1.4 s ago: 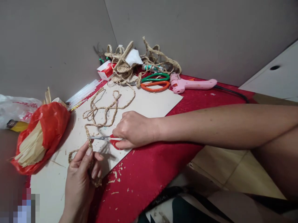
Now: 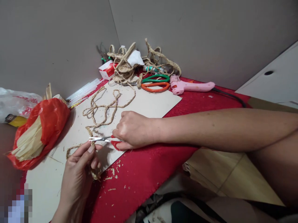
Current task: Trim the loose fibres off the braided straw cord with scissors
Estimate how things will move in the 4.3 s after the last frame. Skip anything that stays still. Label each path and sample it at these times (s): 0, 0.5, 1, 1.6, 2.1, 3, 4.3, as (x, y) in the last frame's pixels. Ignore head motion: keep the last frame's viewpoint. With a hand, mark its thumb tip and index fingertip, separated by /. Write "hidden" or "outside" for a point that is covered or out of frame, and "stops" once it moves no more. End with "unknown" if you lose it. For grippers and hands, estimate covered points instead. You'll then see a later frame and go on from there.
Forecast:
small red-handled scissors: (108, 139) (107, 138) (108, 139) (100, 113) (113, 90) (107, 104) (107, 138)
braided straw cord: (89, 131) (88, 131) (90, 132) (99, 132) (118, 126) (113, 135) (86, 124)
left hand: (95, 147)/(94, 143) (94, 148)/(92, 141) (96, 147)/(94, 140) (107, 154)/(103, 148) unknown
right hand: (116, 145)/(122, 137) (115, 145)/(120, 137) (116, 144)/(122, 140) (97, 127)/(97, 133) (103, 95)/(119, 105) (100, 117)/(114, 120) (116, 145)/(121, 134)

